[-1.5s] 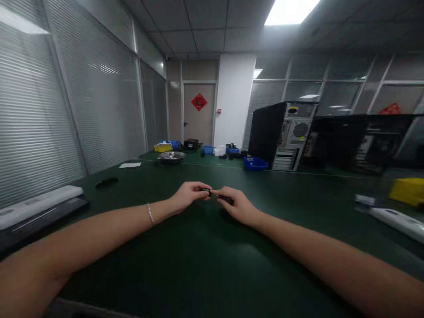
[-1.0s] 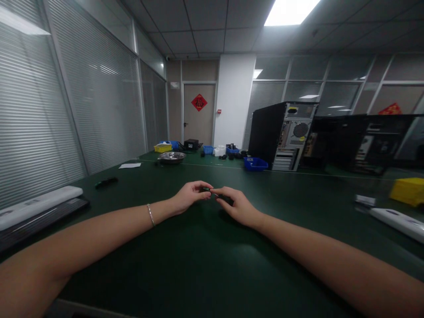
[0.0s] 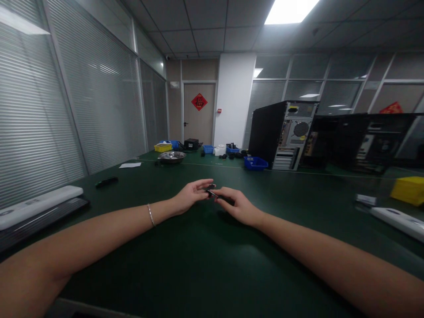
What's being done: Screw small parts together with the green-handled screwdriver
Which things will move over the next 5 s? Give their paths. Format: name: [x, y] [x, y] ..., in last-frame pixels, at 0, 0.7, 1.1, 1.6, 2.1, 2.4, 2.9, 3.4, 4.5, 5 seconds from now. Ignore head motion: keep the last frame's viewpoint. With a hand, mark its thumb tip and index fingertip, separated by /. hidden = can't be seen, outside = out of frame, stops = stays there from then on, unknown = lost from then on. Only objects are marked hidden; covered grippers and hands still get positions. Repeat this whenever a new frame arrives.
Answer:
small black and green electronic part: [210, 191] [208, 190] [208, 192] [209, 192] [209, 211] [211, 210] [206, 204] [211, 198] [208, 199] [188, 172]
left hand: [210, 197]/[214, 181] [210, 194]/[214, 187] [209, 193]/[214, 189] [210, 191]/[214, 188] [215, 207]/[220, 212] [216, 204]/[217, 204] [207, 212]/[212, 201] [211, 206]/[216, 195] [217, 199]/[217, 195] [189, 172]/[192, 170]
right hand: [219, 202]/[209, 193] [221, 199]/[212, 190] [221, 199]/[212, 191] [221, 199]/[212, 190] [223, 198]/[215, 190] [224, 197]/[216, 189] [219, 216]/[213, 207] [221, 203]/[217, 196] [213, 204]/[213, 198] [217, 202]/[217, 196]

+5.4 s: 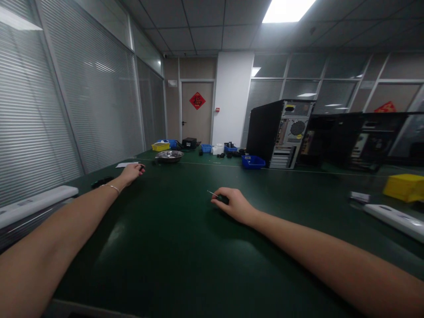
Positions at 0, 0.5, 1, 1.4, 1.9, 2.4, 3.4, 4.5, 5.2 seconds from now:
small black and green electronic part: [141, 167] [198, 189] [199, 191] [201, 191] [200, 190] [201, 190] [201, 186] [201, 192] [202, 192]
left hand: [143, 168]/[148, 169] [202, 195]/[208, 189] [202, 195]/[205, 190] [202, 194]/[206, 190] [201, 193]/[206, 189] [202, 193]/[206, 188] [203, 193]/[208, 179] [199, 192]/[206, 189] [202, 191]/[206, 186]
right hand: [215, 203]/[212, 201] [217, 196]/[210, 185] [212, 200]/[206, 192] [213, 199]/[206, 190] [211, 198]/[204, 188] [211, 198]/[204, 188] [211, 197]/[202, 189] [213, 199]/[204, 190] [213, 198]/[206, 190]

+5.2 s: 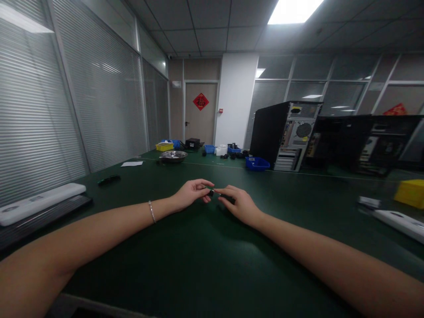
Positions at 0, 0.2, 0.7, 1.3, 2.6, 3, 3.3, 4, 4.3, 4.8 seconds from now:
small black and green electronic part: [211, 193] [211, 193] [211, 192] [211, 191] [211, 201] [211, 200] [212, 202] [212, 194] [213, 193] [166, 159]
left hand: [211, 191]/[215, 188] [212, 192]/[215, 189] [211, 190]/[214, 187] [210, 189]/[210, 186] [215, 208]/[220, 199] [213, 208]/[218, 196] [213, 209]/[217, 198] [215, 204]/[216, 191] [215, 194]/[216, 189] [167, 160]/[172, 161]
right hand: [221, 200]/[214, 191] [222, 199]/[214, 191] [222, 198]/[214, 190] [223, 197]/[215, 189] [224, 197]/[217, 191] [222, 203]/[217, 194] [220, 209]/[218, 204] [218, 199]/[215, 192] [218, 198]/[214, 192] [222, 200]/[216, 193]

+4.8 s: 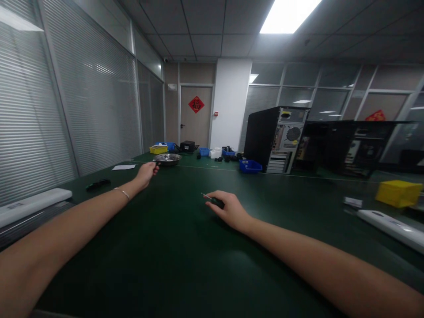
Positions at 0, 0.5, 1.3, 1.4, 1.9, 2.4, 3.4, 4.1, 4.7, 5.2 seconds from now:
green-handled screwdriver: [215, 201] [215, 205] [222, 195] [226, 191] [218, 198] [216, 200] [216, 200] [216, 200] [217, 198] [218, 198]
small black and green electronic part: [157, 164] [116, 162] [178, 175] [191, 180] [197, 191] [197, 194] [200, 194] stops
left hand: [158, 165]/[163, 166] [122, 159]/[120, 158] [184, 178]/[183, 175] [197, 185]/[198, 180] [200, 195]/[204, 190] [198, 197]/[203, 193] [201, 197]/[206, 194] [202, 199]/[208, 189] [203, 196]/[207, 189] [202, 196]/[206, 190]
right hand: [210, 205]/[204, 198] [210, 210]/[205, 205] [217, 199]/[214, 193] [221, 193]/[218, 185] [214, 200]/[206, 192] [211, 202]/[204, 195] [210, 202]/[203, 192] [213, 203]/[205, 199] [213, 200]/[205, 194] [215, 199]/[209, 195]

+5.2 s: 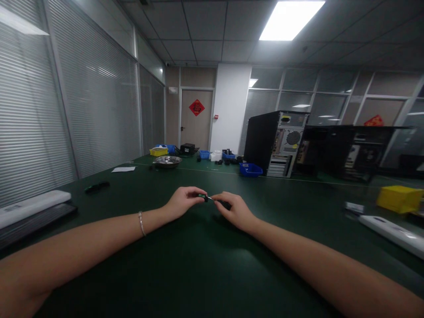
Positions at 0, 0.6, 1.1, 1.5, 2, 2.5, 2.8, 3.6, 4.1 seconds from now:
green-handled screwdriver: [221, 203] [220, 205] [221, 203] [226, 203] [224, 211] [222, 207] [223, 204] [221, 206] [221, 213]
small black and green electronic part: [204, 197] [204, 200] [203, 199] [209, 223] [208, 217] [206, 205] [208, 204] [204, 191] [122, 167]
left hand: [204, 201]/[208, 195] [203, 202]/[207, 197] [203, 198]/[207, 196] [215, 219]/[219, 225] [217, 232]/[212, 217] [207, 215]/[210, 200] [209, 216]/[212, 200] [203, 192]/[206, 187] [128, 167]/[132, 167]
right hand: [217, 204]/[211, 200] [217, 206]/[209, 201] [217, 204]/[210, 200] [222, 205]/[215, 201] [221, 222]/[214, 206] [216, 215]/[212, 208] [215, 209]/[212, 202] [215, 210]/[211, 195] [217, 217]/[212, 213]

